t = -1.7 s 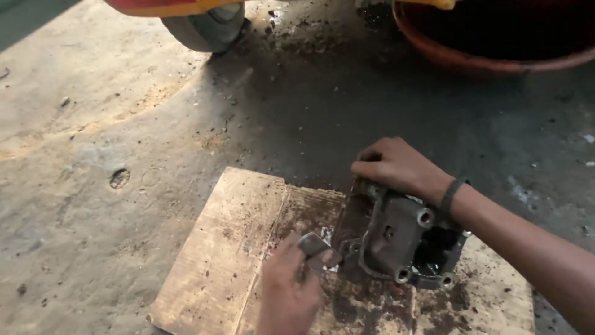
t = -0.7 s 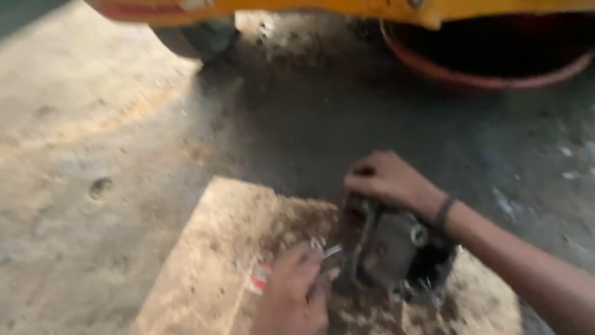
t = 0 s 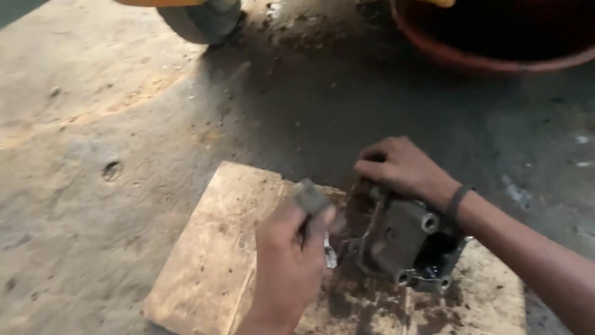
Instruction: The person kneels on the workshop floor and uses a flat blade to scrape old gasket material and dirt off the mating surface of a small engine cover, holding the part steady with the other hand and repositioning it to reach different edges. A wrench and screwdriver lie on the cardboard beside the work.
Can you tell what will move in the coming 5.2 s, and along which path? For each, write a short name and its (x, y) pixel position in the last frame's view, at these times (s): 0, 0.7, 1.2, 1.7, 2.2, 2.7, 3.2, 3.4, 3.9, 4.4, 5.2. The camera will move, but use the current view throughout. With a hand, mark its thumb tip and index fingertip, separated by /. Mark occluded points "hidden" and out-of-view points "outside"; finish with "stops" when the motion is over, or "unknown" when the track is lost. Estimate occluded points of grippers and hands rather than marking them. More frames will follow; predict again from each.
dark metal engine cover: (404, 238) (407, 241) (411, 239) (413, 236) (416, 233) (413, 244) (409, 247) (412, 239) (398, 232) (366, 200) (372, 210)
flat metal scraper blade: (317, 204) (333, 216) (335, 222) (314, 217) (326, 217) (332, 223) (334, 230) (353, 220) (312, 236) (266, 210) (310, 208)
left hand: (329, 227)/(327, 222) (329, 222)/(324, 218) (341, 225)/(340, 223) (336, 232)/(334, 227) (341, 236)/(333, 241) (348, 236)/(343, 235) (345, 236)/(345, 226) (329, 238)/(326, 225) (320, 246)/(322, 240) (263, 206)/(264, 202) (302, 199)/(300, 192)
right hand: (357, 170)/(361, 171) (361, 170)/(365, 166) (362, 169)/(369, 168) (365, 171)/(370, 169) (369, 169)/(373, 166) (368, 172)/(373, 172) (368, 170)/(375, 173) (370, 168)/(375, 166) (342, 171)/(348, 176) (333, 168)/(352, 161) (344, 177)/(353, 167)

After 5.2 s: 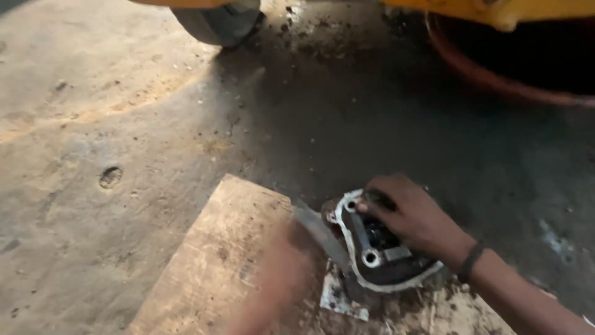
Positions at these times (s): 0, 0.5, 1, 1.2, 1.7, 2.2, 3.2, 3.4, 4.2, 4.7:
dark metal engine cover: (390, 244) (397, 246) (400, 247) (394, 244) (389, 246) (395, 244) (403, 245) (390, 243) (400, 252) (397, 249)
flat metal scraper blade: (322, 234) (311, 209) (344, 258) (305, 223) (326, 234) (365, 262) hidden hidden (344, 289) (334, 284)
left hand: (313, 224)/(312, 215) (312, 216)/(314, 210) (335, 258)/(327, 239) (311, 236)/(318, 233) (318, 221)/(320, 222) (360, 272)/(358, 257) (340, 318)/(355, 305) unknown
right hand: (362, 204)/(372, 192) (367, 211)/(371, 197) (369, 211)/(370, 197) (365, 209)/(368, 196) (364, 213)/(368, 195) (367, 212)/(371, 195) (373, 213)/(379, 197) (378, 213)/(382, 199) (375, 212)/(391, 200) (376, 210)/(390, 199)

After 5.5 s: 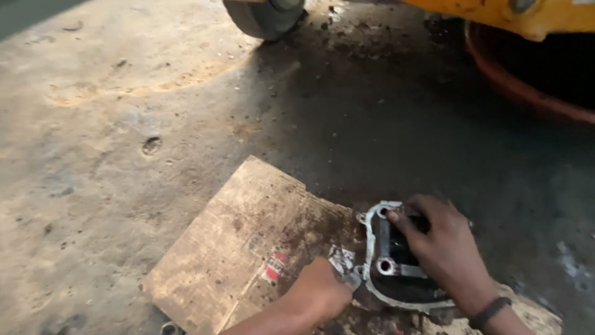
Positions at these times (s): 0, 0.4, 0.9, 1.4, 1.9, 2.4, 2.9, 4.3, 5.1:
dark metal engine cover: (412, 257) (414, 258) (417, 253) (413, 252) (418, 253) (422, 254) (427, 242) stops
flat metal scraper blade: (351, 280) (359, 274) (338, 261) (347, 256) (350, 262) (371, 271) (360, 260) (370, 283) hidden
left hand: (354, 279)/(338, 280) (356, 277)/(347, 277) (342, 269)/(326, 256) (346, 266)/(324, 260) (346, 270)/(330, 262) (363, 274)/(345, 253) (366, 267)/(342, 254) (357, 311)/(362, 300) (370, 318)/(365, 299)
right hand: (395, 214)/(412, 208) (396, 213)/(413, 204) (390, 220)/(406, 211) (396, 209)/(413, 199) (399, 208)/(414, 201) (399, 208)/(413, 199) (404, 196)/(413, 187) (401, 202)/(409, 192) (399, 198)/(409, 184)

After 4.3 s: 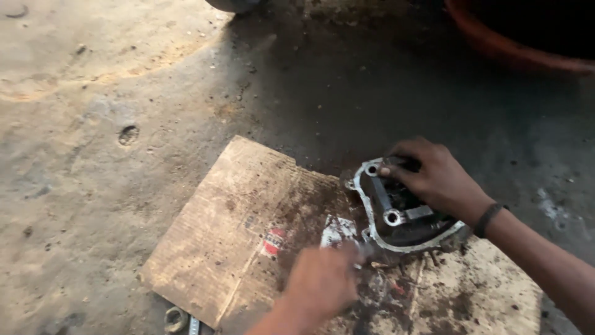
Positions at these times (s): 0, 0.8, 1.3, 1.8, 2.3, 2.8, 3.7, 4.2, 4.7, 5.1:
dark metal engine cover: (411, 208) (410, 206) (405, 203) (410, 204) (406, 202) (414, 213) (407, 211) (407, 211) (393, 200) (406, 210)
left hand: (351, 278)/(355, 268) (363, 282)/(357, 266) (354, 278)/(348, 275) (341, 261)/(341, 240) (332, 270)/(328, 264) (356, 292)/(352, 274) (351, 274)/(346, 258) (349, 274)/(340, 250) (325, 280)/(323, 261) (345, 277)/(341, 253)
right hand: (383, 170)/(391, 160) (380, 166)/(389, 153) (381, 165)/(390, 155) (382, 167)/(392, 154) (399, 172)/(409, 163) (385, 171)/(396, 158) (383, 173)/(395, 161) (382, 172)/(396, 162) (387, 167)/(401, 160) (385, 172)/(401, 159)

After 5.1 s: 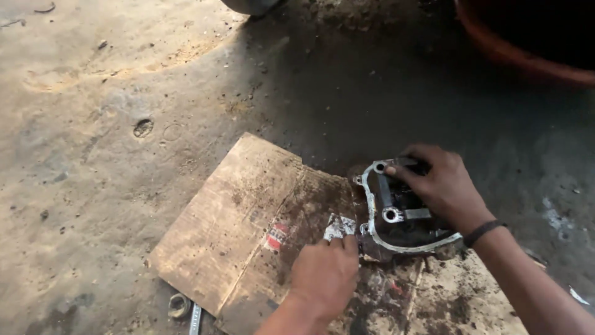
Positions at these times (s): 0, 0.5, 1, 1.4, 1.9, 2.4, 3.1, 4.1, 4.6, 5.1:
flat metal scraper blade: hidden (301, 152) hidden hidden hidden hidden hidden hidden (304, 274) (304, 274)
left hand: (348, 273)/(344, 249) (309, 185)/(302, 179) (359, 269)/(342, 245) (346, 253)/(340, 254) (353, 271)/(346, 255) (347, 250)/(342, 237) (352, 269)/(344, 251) (363, 300)/(356, 296) unknown

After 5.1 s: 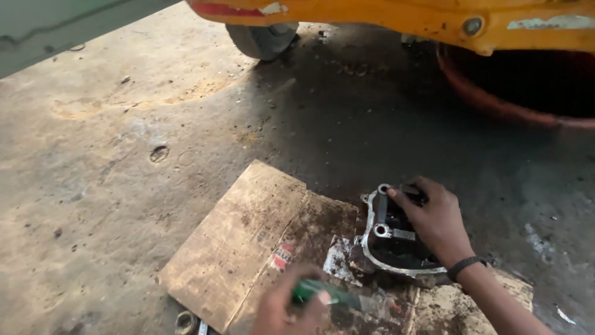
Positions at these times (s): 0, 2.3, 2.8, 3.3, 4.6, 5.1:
steel open-end wrench: (203, 329) hidden hidden (331, 284) (292, 251) (325, 276)
right hand: (392, 191)/(408, 190) (393, 188)/(406, 190) (395, 188)/(412, 187) (397, 193)/(412, 193) (406, 202)/(406, 190) (420, 251)/(418, 174)

